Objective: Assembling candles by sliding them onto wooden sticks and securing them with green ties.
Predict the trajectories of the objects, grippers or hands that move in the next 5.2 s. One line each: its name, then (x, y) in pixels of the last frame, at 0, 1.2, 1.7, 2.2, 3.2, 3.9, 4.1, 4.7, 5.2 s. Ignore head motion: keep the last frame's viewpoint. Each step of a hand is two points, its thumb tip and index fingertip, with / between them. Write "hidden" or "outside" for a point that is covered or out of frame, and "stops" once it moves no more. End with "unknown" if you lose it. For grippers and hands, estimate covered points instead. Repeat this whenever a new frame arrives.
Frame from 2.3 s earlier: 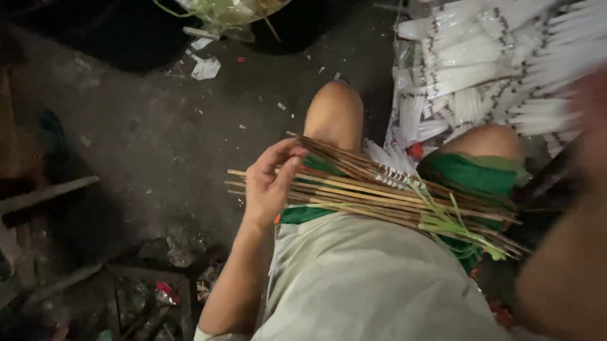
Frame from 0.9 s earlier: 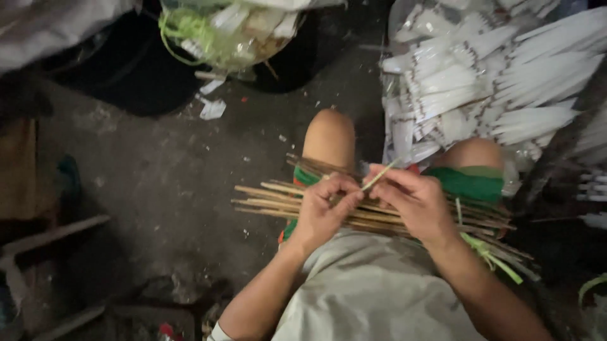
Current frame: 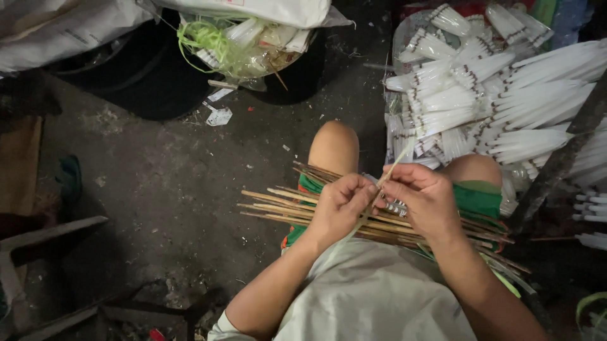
green plastic tie: (387, 176) (358, 173) (412, 190) (459, 205) hidden (490, 216) (453, 190) (335, 108) (359, 171)
orange-brown wooden stick: hidden hidden hidden hidden (423, 169) (339, 189) (255, 203) (219, 207) (241, 213)
bunch of small white candles: (388, 190) (388, 190) (388, 190) (388, 190) (399, 169) (336, 206) (326, 210) (344, 205) (335, 204)
left hand: (383, 190)/(385, 194) (333, 178)/(339, 182) (301, 258)/(300, 265) unknown
right hand: (383, 183)/(387, 166) (399, 175)/(394, 168) (515, 185)/(491, 174) (456, 204)/(450, 205) (453, 237)/(447, 241) (490, 146)/(488, 149) (410, 139)/(411, 144) (330, 140)/(325, 143) (371, 184)/(368, 180)

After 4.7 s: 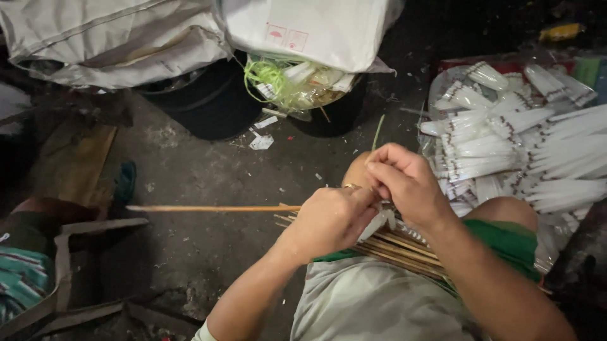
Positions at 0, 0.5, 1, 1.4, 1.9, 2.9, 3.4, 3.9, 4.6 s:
green plastic tie: (377, 137) (392, 198) (395, 201) (395, 210) (382, 197) (458, 217) (507, 230) (413, 180) (395, 178)
orange-brown wooden stick: (270, 208) (288, 216) (281, 212) (278, 216) (271, 216) (214, 197) hidden hidden hidden
bunch of small white candles: (377, 223) (369, 221) (372, 226) (377, 226) (378, 204) (395, 230) (399, 224) (404, 219) (366, 217)
left hand: (372, 215)/(365, 207) (378, 206)/(378, 195) (382, 211)/(391, 201) (374, 221)/(388, 210) (372, 207)/(353, 201) (375, 221)/(351, 207) (512, 336)/(523, 333) (392, 200)/(380, 206) (367, 179)/(377, 189)
right hand: (371, 164)/(366, 166) (402, 211)/(400, 207) (407, 194)/(400, 194) (393, 197)/(388, 196) (399, 201)/(398, 191) (410, 218)/(403, 222) (513, 191)/(515, 192) (418, 203)/(416, 208) (422, 154)/(444, 119)

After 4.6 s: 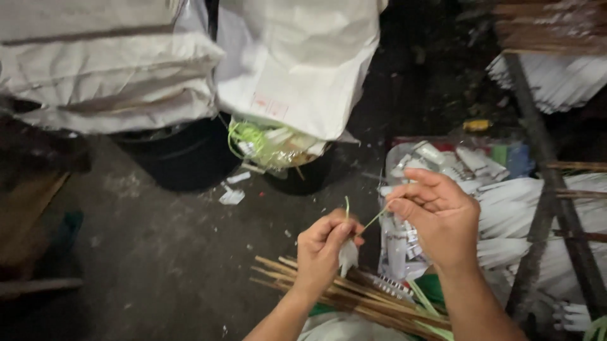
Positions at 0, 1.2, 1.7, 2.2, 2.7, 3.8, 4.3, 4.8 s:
green plastic tie: (371, 221) hidden hidden hidden hidden (323, 192) (249, 181) hidden
bunch of small white candles: (347, 256) hidden hidden hidden hidden (349, 212) (272, 200) (272, 206)
left hand: (348, 221)/(357, 231) (351, 216)/(352, 249) (355, 233)/(356, 224) (345, 244)/(345, 230) (332, 234)/(324, 236) (301, 184)/(299, 192) (227, 167)/(225, 174) (260, 167)/(262, 171)
right hand: (391, 201)/(405, 175) (360, 223)/(362, 228) (354, 220)/(352, 229) (340, 234)/(335, 230) (343, 233)/(331, 232) (372, 312)/(369, 295) (375, 308)/(372, 303) (390, 282)/(383, 265)

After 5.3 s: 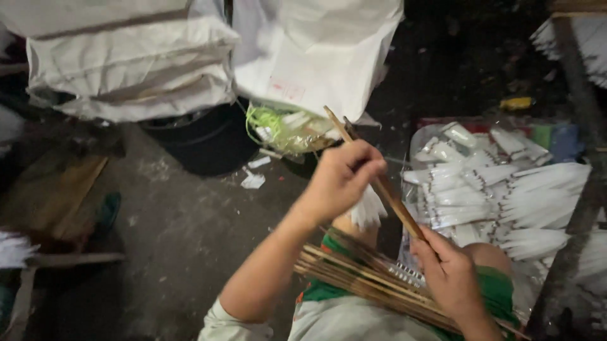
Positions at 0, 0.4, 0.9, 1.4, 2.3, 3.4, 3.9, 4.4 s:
bunch of small white candles: (366, 207) (365, 194) (374, 205) (384, 183) hidden hidden hidden hidden
pair of wooden sticks: (403, 216) (417, 231) (405, 202) (422, 154) outside outside outside outside
left hand: (377, 160)/(375, 166) (393, 130)/(394, 140) (385, 124)/(378, 144) (383, 105)/(380, 119) (387, 216)/(380, 208) (388, 220)/(379, 212) (395, 214)/(382, 211) (388, 218)/(380, 206)
right hand: (420, 246)/(415, 226) (428, 263)/(435, 248) (403, 211)/(393, 212) (548, 279)/(469, 252) outside outside outside outside

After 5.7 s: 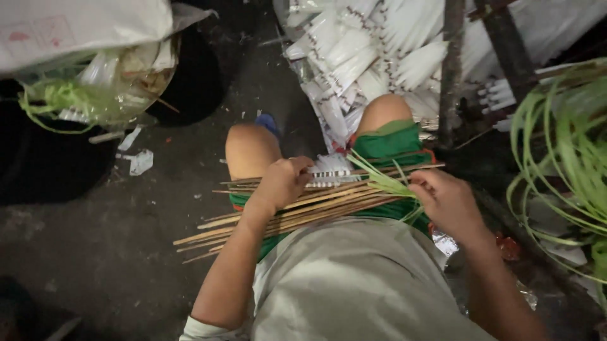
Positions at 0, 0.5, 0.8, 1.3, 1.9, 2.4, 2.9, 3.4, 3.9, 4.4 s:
brown wooden stick: (337, 174) (334, 147) (332, 133) (338, 116) (324, 124) (331, 125) (329, 135) (326, 142) (330, 143) (335, 147)
bunch of small white candles: (331, 170) (328, 151) (323, 142) (317, 144) (302, 155) (312, 153) (312, 167) (314, 168) (317, 166) (319, 170)
left hand: (310, 174)/(315, 163) (310, 157)/(299, 151) (304, 149)/(287, 144) (288, 154)/(260, 143) (269, 157)/(239, 149) (275, 157)/(249, 149) (278, 165)/(248, 155) (276, 170)/(255, 158) (278, 170)/(264, 157) (287, 171)/(266, 160)
right hand: (408, 188)/(410, 177) (399, 191)/(398, 180) (394, 165)/(393, 151) (341, 143)/(357, 119) (334, 152)/(333, 133) (327, 164)/(325, 142) (319, 159)/(321, 138) (312, 157)/(312, 137) (311, 158)/(309, 137) (307, 165)/(299, 148)

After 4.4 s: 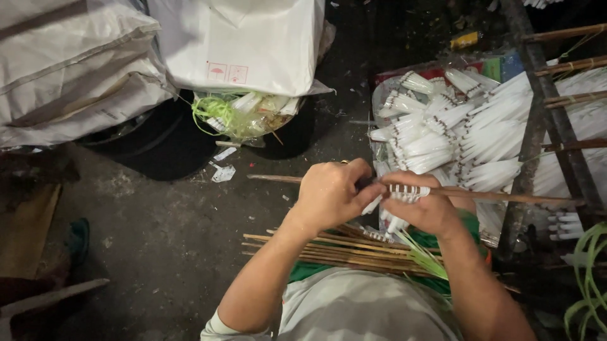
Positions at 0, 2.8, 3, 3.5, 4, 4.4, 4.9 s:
brown wooden stick: (414, 190) (272, 234) (280, 242) (283, 233) (258, 234) (256, 235) (240, 236)
bunch of small white candles: (398, 201) (339, 196) (336, 193) (341, 183) (329, 213) (326, 216) (325, 229)
green plastic tie: hidden hidden (361, 218) (356, 235) (347, 180) (351, 197) (340, 205)
left hand: (378, 190)/(364, 179) (330, 204)/(332, 185) (343, 212)/(347, 195) (349, 199)/(355, 198) (329, 199)/(329, 183) (331, 202)/(338, 186) (322, 216)/(329, 206)

